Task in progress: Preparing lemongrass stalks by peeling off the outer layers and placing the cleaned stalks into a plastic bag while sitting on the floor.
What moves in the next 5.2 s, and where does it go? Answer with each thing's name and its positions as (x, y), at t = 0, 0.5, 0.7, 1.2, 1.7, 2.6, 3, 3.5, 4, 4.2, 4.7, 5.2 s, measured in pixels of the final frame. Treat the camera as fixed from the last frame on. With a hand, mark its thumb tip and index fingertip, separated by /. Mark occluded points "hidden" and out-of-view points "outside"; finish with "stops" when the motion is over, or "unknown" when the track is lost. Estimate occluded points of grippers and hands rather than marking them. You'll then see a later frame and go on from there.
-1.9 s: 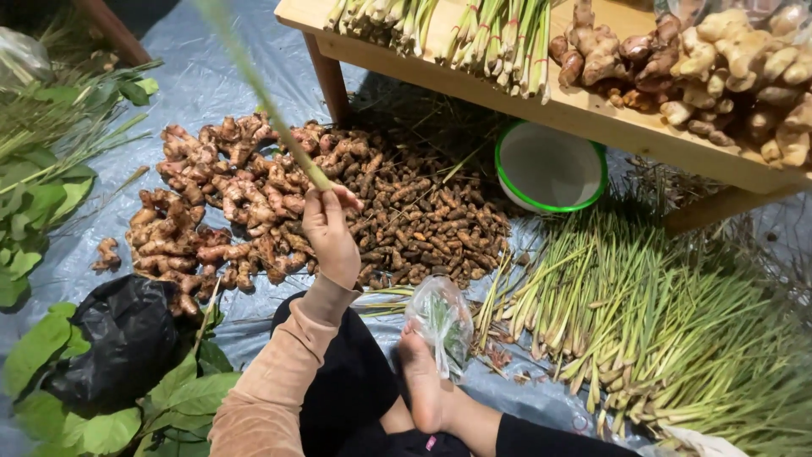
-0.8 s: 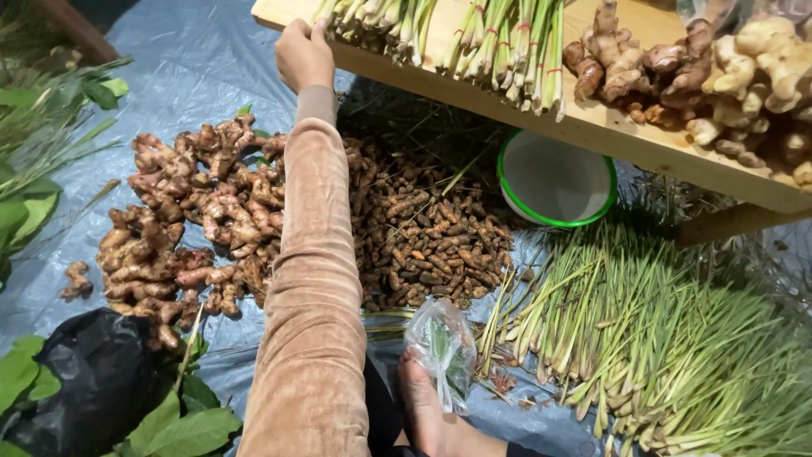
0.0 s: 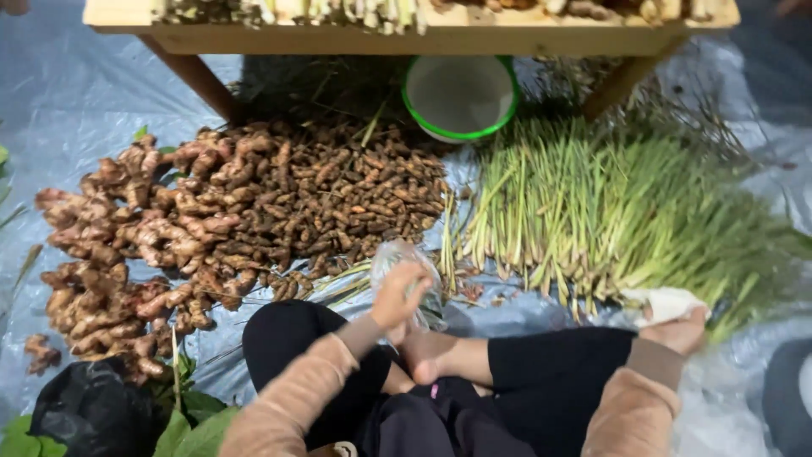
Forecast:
lemongrass stalk: hidden hidden hidden hidden hidden hidden (526, 266) (475, 256) (496, 262) (498, 262) (525, 288) (494, 277)
white wiping cloth: (665, 305) (691, 275) (669, 250) (621, 254) (632, 249) (509, 254) (499, 270) (488, 272) (462, 297) (461, 299) (517, 278) (570, 270)
left hand: (424, 279)/(425, 275) (463, 345)/(466, 344) (460, 347)/(464, 345) (460, 342)/(462, 348) (458, 343)/(461, 349) (451, 344)/(453, 347) (470, 306)/(481, 302) (459, 294)/(463, 301) (463, 305)/(462, 310) (462, 313)/(463, 316) (469, 339)/(463, 342) (445, 334)/(442, 337)
right hand: (705, 304)/(686, 288) (727, 278)/(712, 268) (703, 252)/(691, 245) (611, 259)/(632, 262) (620, 254)/(644, 254) (504, 257)/(512, 254) (493, 279)/(503, 266) (496, 279)/(497, 271) (479, 287)/(470, 292) (478, 286)/(467, 288) (547, 266)/(536, 262) (597, 265)/(586, 259)

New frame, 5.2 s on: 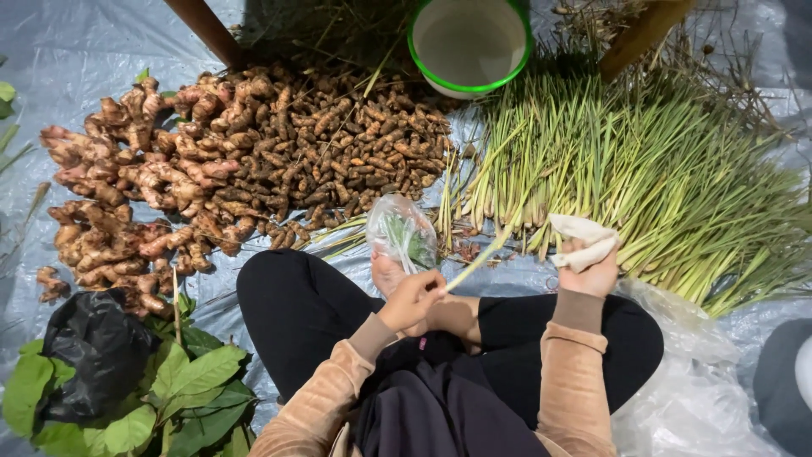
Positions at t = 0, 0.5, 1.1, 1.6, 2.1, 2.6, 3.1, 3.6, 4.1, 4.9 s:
lemongrass stalk: (502, 237) (494, 215) (490, 216) (518, 244) (528, 265) (502, 225) (494, 222) (481, 220) (481, 222) (481, 239)
white wiping cloth: (584, 241) (460, 258) (457, 258) (508, 242) (551, 242) (519, 242) (465, 260) (453, 258) (451, 262) (446, 285)
left hand: (448, 290)/(444, 293) (455, 271)/(455, 271) (451, 264)/(453, 271) (463, 289)/(462, 295) (446, 310)/(445, 315) (445, 284)/(449, 291) (453, 274)/(455, 285) (447, 270)/(448, 274) (447, 270)/(444, 278) (442, 291)/(446, 300)
right hand: (613, 237)/(602, 231) (473, 253)/(461, 252) (464, 257)/(454, 256) (533, 239)/(527, 234) (581, 235)/(578, 226) (537, 232)/(530, 228) (476, 249)/(463, 255) (451, 265)/(447, 261) (451, 260)/(446, 271) (453, 275)/(447, 292)

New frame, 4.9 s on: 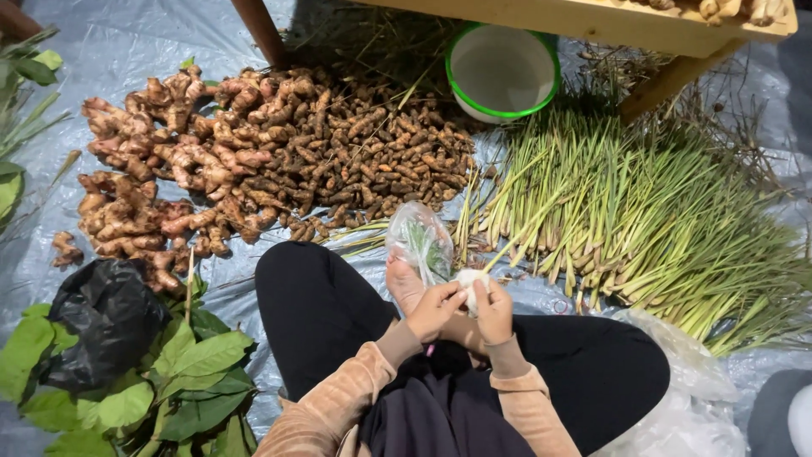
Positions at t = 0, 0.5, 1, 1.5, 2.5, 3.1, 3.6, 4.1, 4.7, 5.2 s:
lemongrass stalk: (510, 246) (480, 244) (520, 259) (507, 257) (475, 252) outside hidden hidden hidden hidden
lemongrass stalk: hidden hidden hidden hidden hidden hidden hidden hidden (546, 198) (556, 184)
white wiping cloth: (472, 287) (465, 286) (486, 287) (476, 286) (640, 283) (621, 281) (607, 280) (607, 271) (596, 277) (560, 261)
left hand: (467, 294)/(470, 304) (461, 298)/(468, 297) (470, 303)/(472, 313) (468, 296)/(467, 302) (423, 278)/(423, 286) outside outside (454, 247)/(459, 242) (517, 259)/(516, 266) (517, 270)/(521, 273)
right hand: (480, 278)/(473, 294) (465, 289)/(462, 292) (500, 276)/(490, 279) (481, 288)/(474, 285) (674, 282)/(656, 270) unknown

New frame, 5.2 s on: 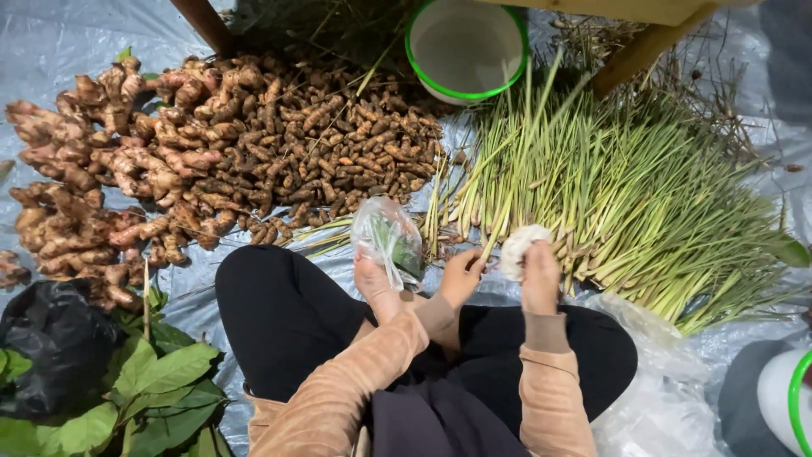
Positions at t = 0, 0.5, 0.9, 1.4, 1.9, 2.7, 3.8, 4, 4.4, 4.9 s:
lemongrass stalk: (518, 171) (500, 187) (518, 210) (528, 244) (528, 245) (508, 218) (507, 222) (484, 212) (506, 226) (509, 237)
white wiping cloth: (521, 250) (467, 254) (469, 261) (502, 257) (502, 258) (463, 263) (462, 264) (455, 263) (462, 265) (473, 260)
left hand: (482, 260)/(486, 263) (460, 272)/(468, 270) (463, 284)/(465, 288) (456, 305)/(458, 305) (451, 304)/(454, 303) (455, 273)/(453, 286) (454, 277)/(456, 287) (453, 275)/(452, 280) (453, 293)/(447, 295) (452, 306)/(450, 313)
right hand: (531, 249)/(525, 243) (474, 260)/(466, 259) (482, 262)/(475, 255) (518, 247)/(510, 239) (521, 246)/(513, 243) (470, 262)/(464, 266) (475, 261)/(465, 263) (459, 267)/(451, 269) (482, 258)/(473, 258) (498, 255)/(498, 245)

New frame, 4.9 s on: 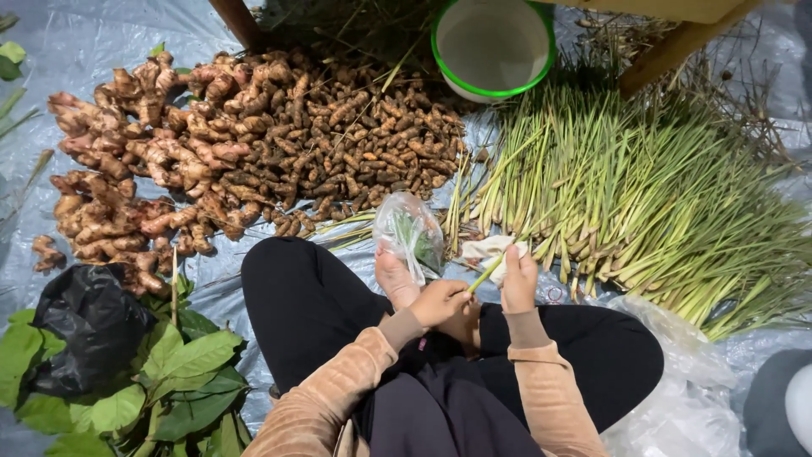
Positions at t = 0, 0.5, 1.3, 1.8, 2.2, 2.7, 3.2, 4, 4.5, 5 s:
lemongrass stalk: (528, 231) (545, 249) (520, 243) (533, 255) (543, 264) (542, 272) (538, 276) (493, 209) (507, 218) (487, 205)
white wiping cloth: (491, 255) (531, 251) (498, 252) (512, 260) (529, 258) (554, 255) (571, 255) (506, 238) (517, 239) (501, 252)
left hand: (470, 298)/(468, 304) (470, 306)/(463, 320) (466, 301)/(457, 316) (477, 312)/(468, 326) (471, 311)/(465, 322) (455, 321)/(449, 334) (435, 316)/(427, 324) (440, 275)/(442, 288) (455, 276)/(456, 289) (452, 268)/(454, 278)
right hand: (517, 250)/(516, 241) (558, 244)/(556, 236) (513, 252)/(508, 245) (533, 247)/(535, 240) (555, 252)/(556, 248) (590, 251)/(585, 244) (612, 251)/(603, 246) (536, 248)/(519, 233) (508, 251)/(497, 257) (531, 253)/(523, 256)

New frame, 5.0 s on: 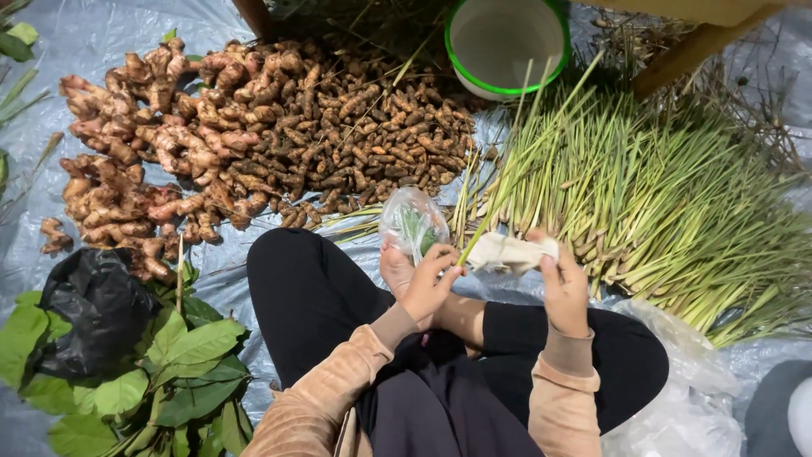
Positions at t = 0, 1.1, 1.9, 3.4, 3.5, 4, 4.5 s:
lemongrass stalk: (497, 204) (514, 217) (469, 200) (504, 237) (515, 252) (549, 265) (551, 278)
white wiping cloth: (510, 253) (436, 259) (465, 252) (466, 261) (486, 255) (543, 250) (575, 250)
left hand: (460, 268)/(462, 277) (470, 280)/(472, 294) (445, 266)/(453, 277) (465, 288)/(468, 287) (473, 295)/(472, 305) (482, 315)/(479, 326) (453, 319)/(447, 332)
right hand: (542, 255)/(533, 257) (502, 252)/(502, 255) (483, 257)/(491, 247) (496, 253)/(482, 249) (516, 247)/(501, 242) (575, 246)/(563, 237) (610, 250)/(600, 241)

